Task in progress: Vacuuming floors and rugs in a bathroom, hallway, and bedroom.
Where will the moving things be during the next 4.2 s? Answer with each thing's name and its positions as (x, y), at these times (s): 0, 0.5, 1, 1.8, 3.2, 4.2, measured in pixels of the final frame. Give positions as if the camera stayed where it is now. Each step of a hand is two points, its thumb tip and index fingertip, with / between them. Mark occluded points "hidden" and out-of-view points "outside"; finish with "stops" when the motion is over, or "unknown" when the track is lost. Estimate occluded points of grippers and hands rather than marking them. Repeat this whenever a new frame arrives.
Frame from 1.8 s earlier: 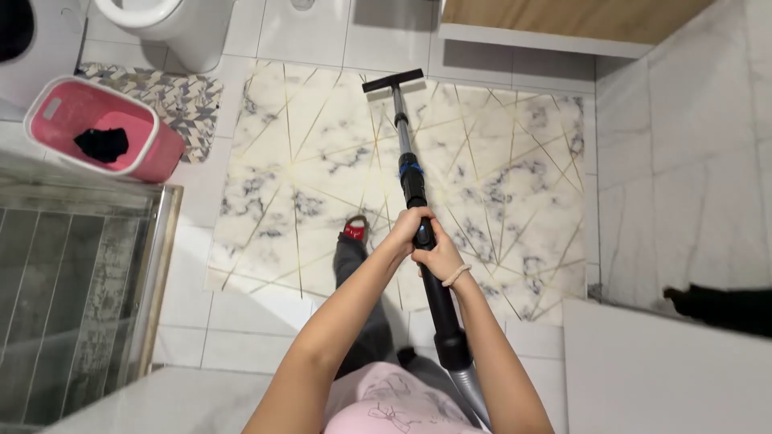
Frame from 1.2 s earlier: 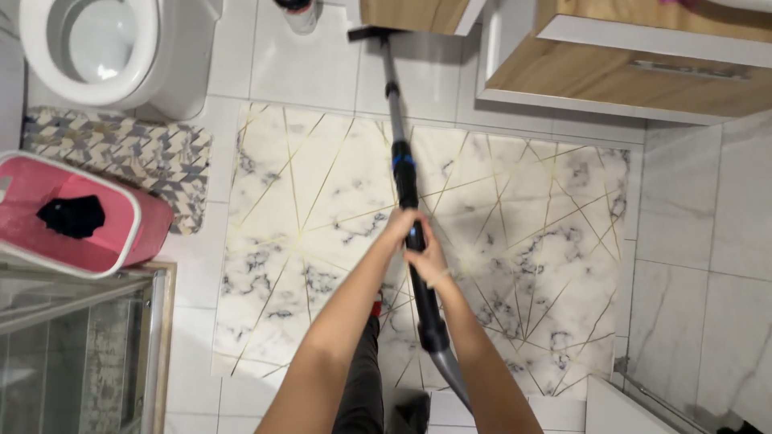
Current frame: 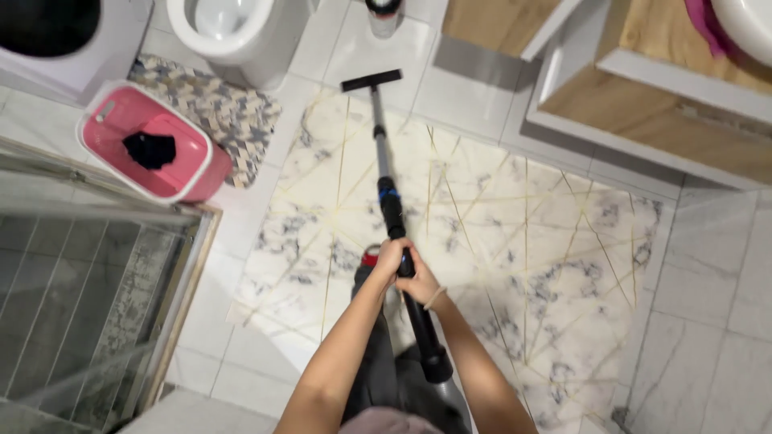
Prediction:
black and silver vacuum wand with floor head: (388, 197) (361, 106) (374, 137) (383, 105) (409, 137) (493, 220)
left hand: (408, 240)/(410, 245) (381, 148)/(380, 154) (400, 180)/(403, 187) (411, 145)/(412, 150) (409, 181)/(408, 188) (488, 271)/(486, 276)
right hand: (396, 282)/(406, 241) (369, 181)/(382, 151) (390, 213)/(401, 181) (404, 168)/(411, 140) (388, 208)/(403, 185) (461, 293)/(487, 273)

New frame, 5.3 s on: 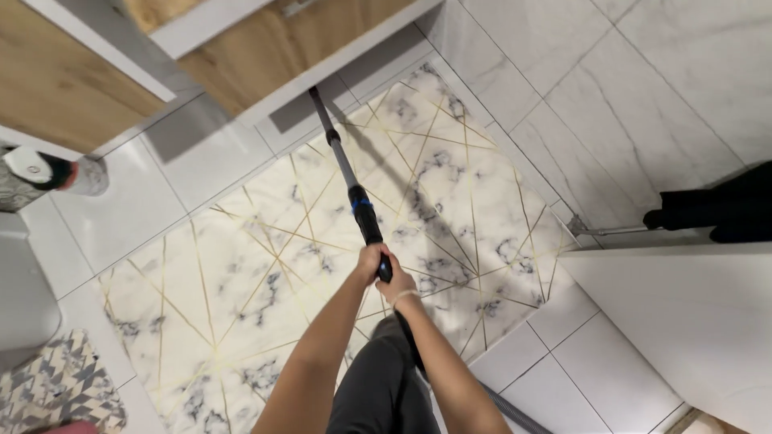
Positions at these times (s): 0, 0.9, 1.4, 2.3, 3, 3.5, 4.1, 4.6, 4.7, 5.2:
black and silver vacuum wand with floor head: (362, 206) (448, 116) (457, 175) (310, 317) outside outside outside outside outside outside
left hand: (386, 246)/(388, 250) (466, 154)/(468, 159) (482, 222)/(485, 227) (375, 307)/(382, 306) outside outside outside outside outside outside
right hand: (378, 284)/(392, 251) (458, 182)/(468, 154) (473, 267)/(486, 223) (412, 372)/(378, 336) outside outside outside outside outside outside

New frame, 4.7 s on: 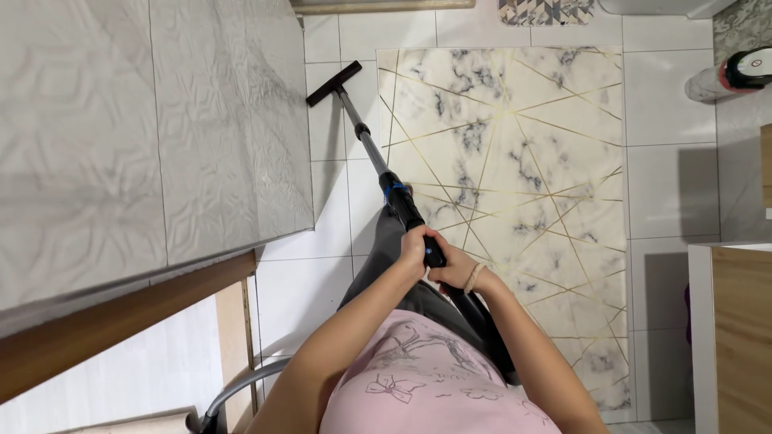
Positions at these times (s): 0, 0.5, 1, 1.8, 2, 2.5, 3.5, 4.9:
black and silver vacuum wand with floor head: (394, 189) (385, 109) (471, 109) (576, 67) (623, 38) outside outside (639, 37)
left hand: (430, 230)/(434, 234) (407, 152)/(409, 159) (479, 159)/(478, 164) (568, 129)/(565, 134) (605, 102)/(601, 107) (671, 52)/(666, 59) (586, 17)/(580, 24) (613, 98)/(607, 102)
right hand: (429, 276)/(427, 232) (395, 186)/(407, 154) (466, 184)/(479, 158) (555, 143)/(578, 122) (593, 117)/(620, 93) (673, 59)/(687, 36) (564, 19)/(585, 13) (610, 79)/(630, 81)

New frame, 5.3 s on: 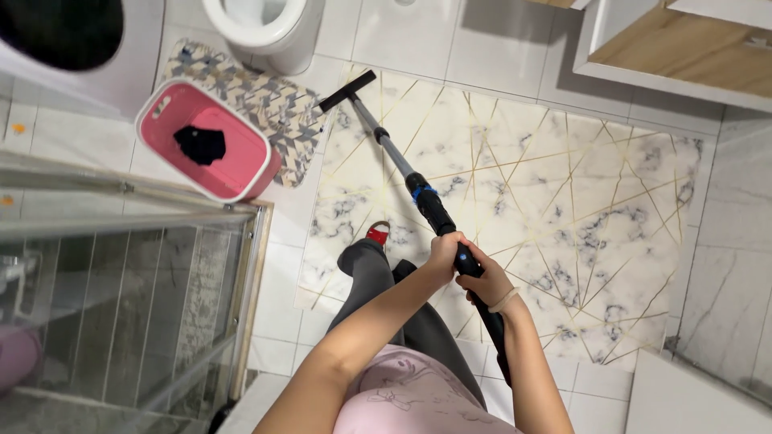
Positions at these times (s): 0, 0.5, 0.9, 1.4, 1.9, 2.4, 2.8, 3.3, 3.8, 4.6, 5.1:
black and silver vacuum wand with floor head: (422, 192) (431, 158) (539, 221) outside outside outside outside outside outside outside outside
left hand: (463, 239)/(465, 243) (455, 206)/(453, 209) (528, 278)/(525, 281) outside outside outside outside outside outside outside outside
right hand: (460, 282)/(458, 240) (446, 238)/(460, 209) (515, 302)/(537, 281) outside outside outside outside outside outside outside outside

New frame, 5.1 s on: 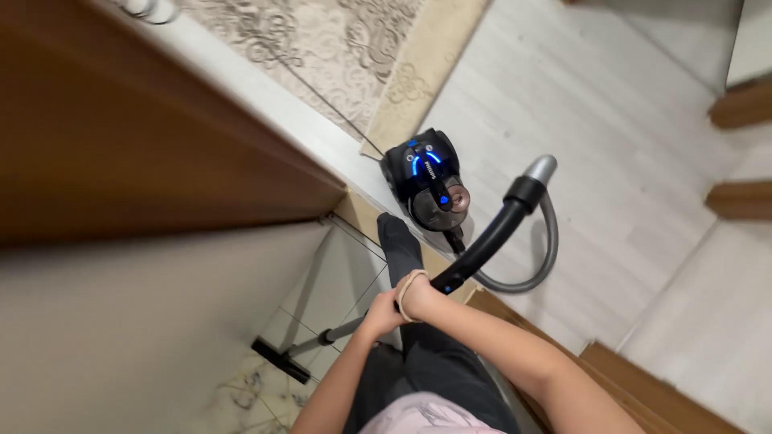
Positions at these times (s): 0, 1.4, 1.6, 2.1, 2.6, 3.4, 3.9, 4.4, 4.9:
black and silver vacuum wand with floor head: (384, 313) outside outside outside outside outside outside outside outside
left hand: (419, 316)/(409, 292) outside outside outside outside outside outside outside outside
right hand: (424, 323)/(407, 286) outside outside outside outside outside outside outside outside

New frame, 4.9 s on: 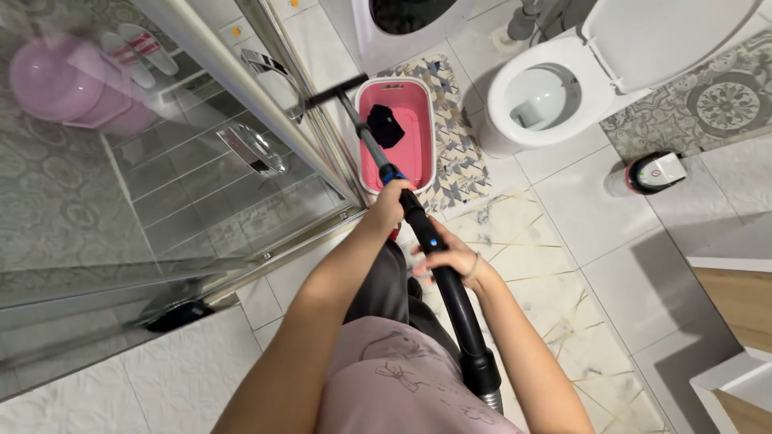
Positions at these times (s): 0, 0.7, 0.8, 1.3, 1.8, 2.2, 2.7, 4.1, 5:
black and silver vacuum wand with floor head: (392, 178) (383, 158) (388, 160) (409, 155) (379, 140) (366, 134) (361, 113) (439, 329) (489, 410)
left hand: (411, 189)/(410, 189) (405, 173)/(401, 175) (408, 179)/(405, 181) (435, 177)/(425, 179) (401, 158)/(394, 160) (397, 165)/(389, 169) (390, 139)/(385, 150) (468, 407)/(461, 396) (477, 433)/outside
right hand: (425, 263)/(425, 215) (419, 247)/(418, 196) (421, 249)/(422, 198) (452, 258)/(455, 209) (410, 212)/(415, 175) (392, 205)/(397, 170) (385, 172)/(389, 147) outside outside

